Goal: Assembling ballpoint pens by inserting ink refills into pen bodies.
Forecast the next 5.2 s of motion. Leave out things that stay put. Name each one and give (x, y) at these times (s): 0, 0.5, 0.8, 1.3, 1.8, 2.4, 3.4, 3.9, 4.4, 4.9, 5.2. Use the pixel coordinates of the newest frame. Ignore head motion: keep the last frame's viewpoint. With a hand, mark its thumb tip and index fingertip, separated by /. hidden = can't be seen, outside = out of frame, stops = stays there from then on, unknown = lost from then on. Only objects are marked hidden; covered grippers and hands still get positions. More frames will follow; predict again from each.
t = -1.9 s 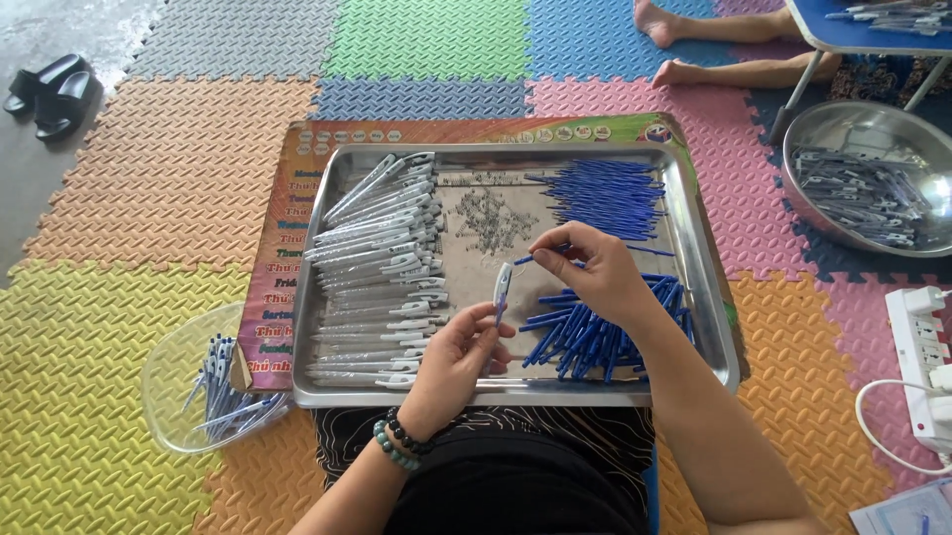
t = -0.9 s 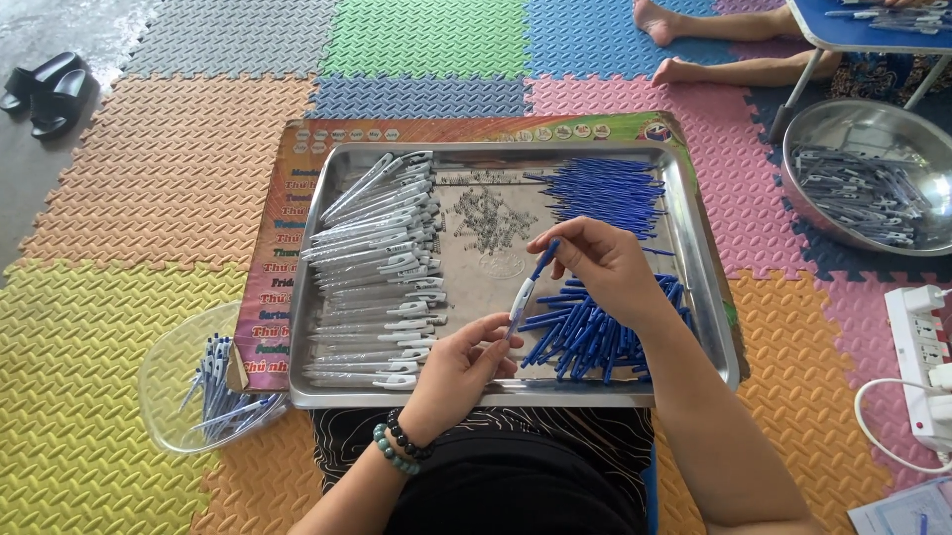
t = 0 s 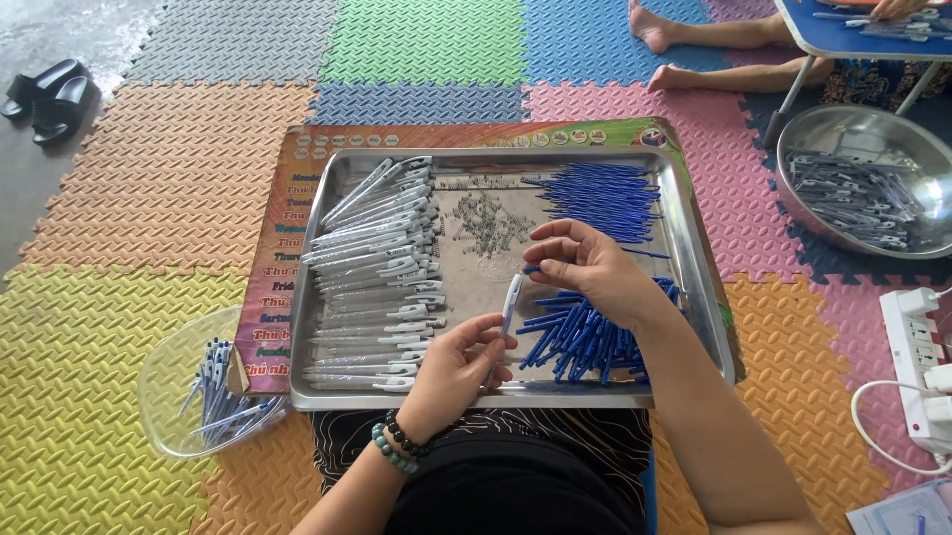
white and clear pen body: (507, 312) (514, 317) (516, 318) (512, 315) (514, 315) (511, 317) (515, 320) (512, 314) (185, 299) hidden hidden
blue pen plunger: (541, 269) (552, 269) (561, 263) (539, 258) (538, 265) (531, 274) (532, 282) (528, 273) (198, 259) hidden hidden
left hand: (502, 342)/(503, 316) (502, 345)/(507, 320) (500, 347)/(508, 320) (500, 343)/(506, 315) (500, 345)/(508, 314) (499, 344)/(509, 314) (501, 347)/(512, 317) (501, 344)/(507, 314) (178, 325)/(172, 308) (367, 321)/(379, 311) (363, 320)/(379, 316)
right hand: (547, 264)/(536, 235) (544, 273)/(536, 223) (539, 278)/(538, 226) (542, 253)/(533, 233) (549, 252)/(544, 238) (541, 265)/(532, 254) (541, 278)/(527, 273) (541, 259)/(531, 252) (539, 247)/(538, 241) (459, 316)/(442, 312) (470, 302)/(472, 303)

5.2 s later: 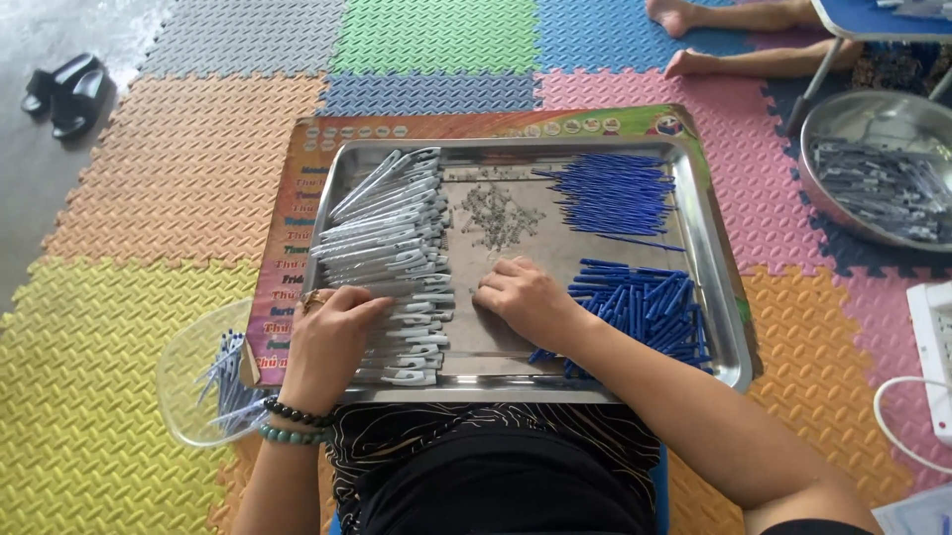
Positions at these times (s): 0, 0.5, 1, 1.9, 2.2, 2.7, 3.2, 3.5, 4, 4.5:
white and clear pen body: hidden (486, 300) (509, 293) (508, 294) (501, 293) (499, 291) (501, 292) (506, 294) (507, 298) (499, 295)
thin blue ink refill: (646, 242) (646, 242) (646, 242) (646, 242) (625, 238) (590, 231) (553, 224) (546, 232) (539, 235) hidden
left hand: (370, 313)/(386, 308) (469, 315)/(483, 288) (500, 307)/(509, 284) (494, 310)/(503, 285) (496, 312)/(499, 283) (492, 310)/(499, 284) (492, 312)/(499, 285) (494, 314)/(503, 287) (496, 318)/(506, 290) (492, 315)/(499, 286)
right hand: (477, 294)/(479, 296) (543, 231)/(534, 223) (537, 234)/(525, 233) (532, 255)/(518, 251) (606, 212)/(602, 201) (608, 228)/(609, 225) (558, 218)/(543, 213) (552, 226)/(536, 221) (539, 247)/(510, 239) (592, 248)/(594, 243)

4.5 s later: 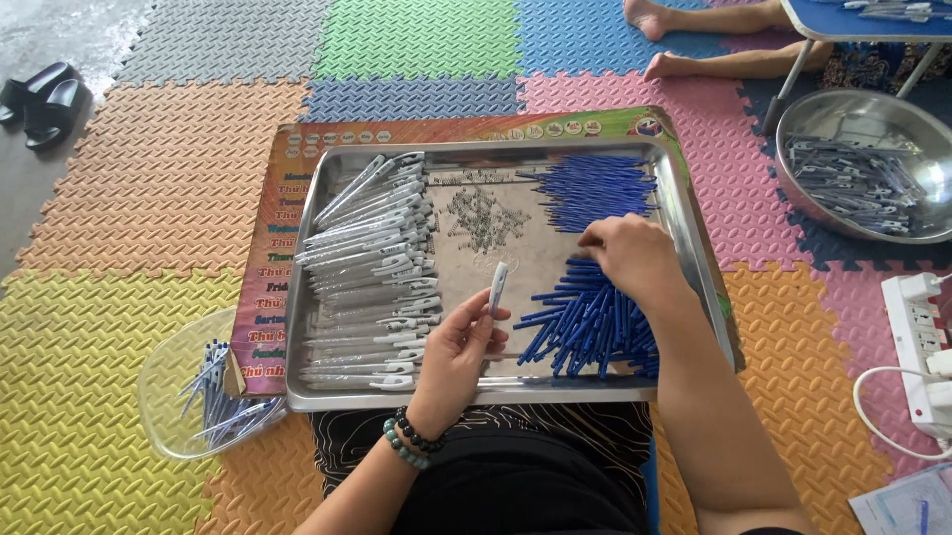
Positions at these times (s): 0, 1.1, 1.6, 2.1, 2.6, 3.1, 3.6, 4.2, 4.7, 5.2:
white and clear pen body: (494, 299) (513, 305) (510, 305) (509, 305) (508, 304) (510, 307) (507, 301) (194, 287) hidden hidden
blue pen plunger: hidden (547, 252) (531, 258) (528, 260) (526, 266) (524, 270) (520, 261) (208, 246) hidden hidden
left hand: (488, 319)/(494, 290) (499, 328)/(510, 294) (498, 330)/(507, 293) (498, 327)/(507, 291) (496, 328)/(507, 292) (497, 329)/(508, 296) (495, 326)/(504, 292) (188, 306)/(188, 284) (375, 315)/(390, 300) (412, 292)/(417, 273)
right hand: (584, 251)/(586, 247) (540, 259)/(538, 230) (541, 247)/(535, 231) (541, 251)/(528, 240) (536, 262)/(521, 255) (531, 267)/(519, 263) (538, 242)/(530, 233) (508, 254)/(486, 245) (520, 242)/(523, 240) (521, 231)/(527, 228)

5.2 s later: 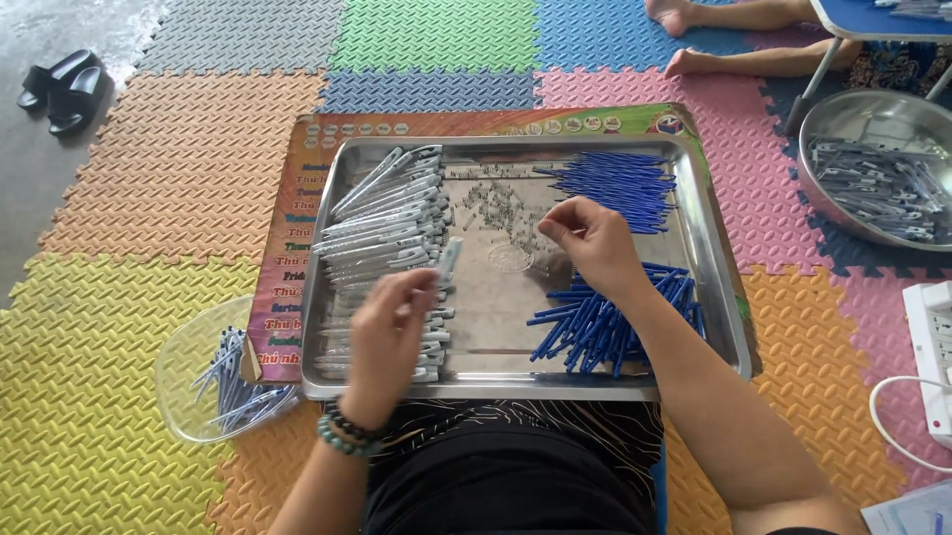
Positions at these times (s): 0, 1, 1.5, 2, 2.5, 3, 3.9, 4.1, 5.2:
white and clear pen body: (443, 273) (530, 303) (516, 296) (520, 293) (521, 293) (524, 297) (519, 298) (519, 298) (530, 304)
thin blue ink refill: hidden hidden hidden (591, 251) (596, 206) (567, 214) hidden hidden hidden
blue pen plunger: hidden hidden hidden hidden hidden hidden (588, 270) (579, 231) (556, 254)
left hand: (428, 289)/(434, 269) (520, 329)/(525, 303) (508, 321)/(517, 295) (509, 319)/(518, 293) (509, 319)/(519, 293) (510, 322)/(518, 294) (506, 324)/(516, 296) (506, 324)/(516, 297) (512, 330)/(527, 301)
right hand: (538, 228)/(544, 225) (540, 259)/(538, 255) (603, 255)/(603, 256) (595, 247)/(605, 245) (584, 220)/(576, 206) (559, 230)/(559, 206) (596, 270)/(599, 266) (582, 243)/(580, 232) (556, 252)/(554, 237)

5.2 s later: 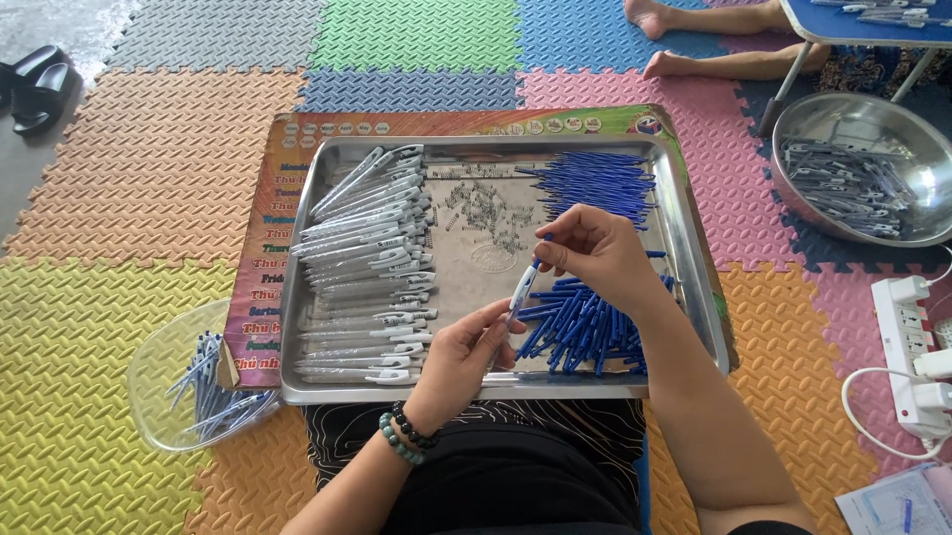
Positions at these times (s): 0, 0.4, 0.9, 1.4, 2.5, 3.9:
white and clear pen body: (516, 302) (516, 302) (513, 299) (514, 301) (163, 276) hidden
blue pen plunger: (541, 251) (536, 259) (531, 259) (532, 262) (180, 237) hidden
left hand: (498, 327)/(513, 298) (498, 327)/(511, 298) (498, 323)/(510, 293) (499, 325)/(511, 294) (149, 293)/(149, 283) (502, 319)/(508, 298)
right hand: (542, 249)/(540, 234) (546, 246)/(530, 242) (537, 254)/(526, 256) (535, 256)/(527, 261) (510, 300)/(511, 295) (536, 239)/(534, 228)

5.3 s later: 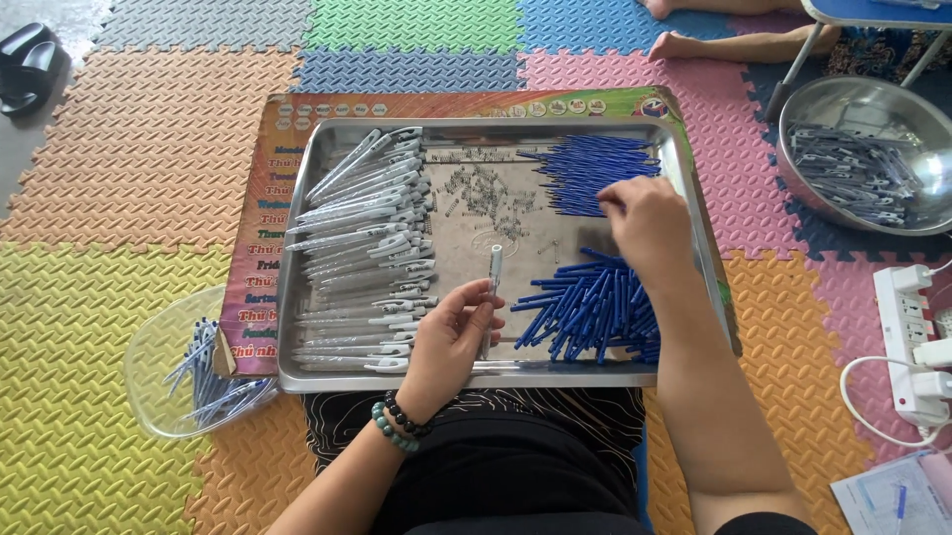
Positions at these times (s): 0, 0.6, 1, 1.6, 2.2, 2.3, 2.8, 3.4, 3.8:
white and clear pen body: (492, 281) (500, 284) stops
thin blue ink refill: hidden (588, 197) (542, 225) (499, 287) hidden hidden hidden hidden hidden
blue pen plunger: hidden hidden hidden hidden (561, 232) (549, 241) (547, 241) (534, 248) (531, 249)
left hand: (489, 307)/(494, 284) (493, 309)/(499, 287) (495, 311)/(501, 288) (492, 308)/(496, 284) (499, 314)/(503, 290) stops
right hand: (604, 206)/(602, 202) (585, 192)/(581, 189) (560, 204)/(541, 204) (567, 213)/(560, 197) (557, 236)/(556, 228) (545, 246)/(545, 236) (535, 253)/(536, 233) (543, 238)/(533, 224) (546, 232)/(529, 228)

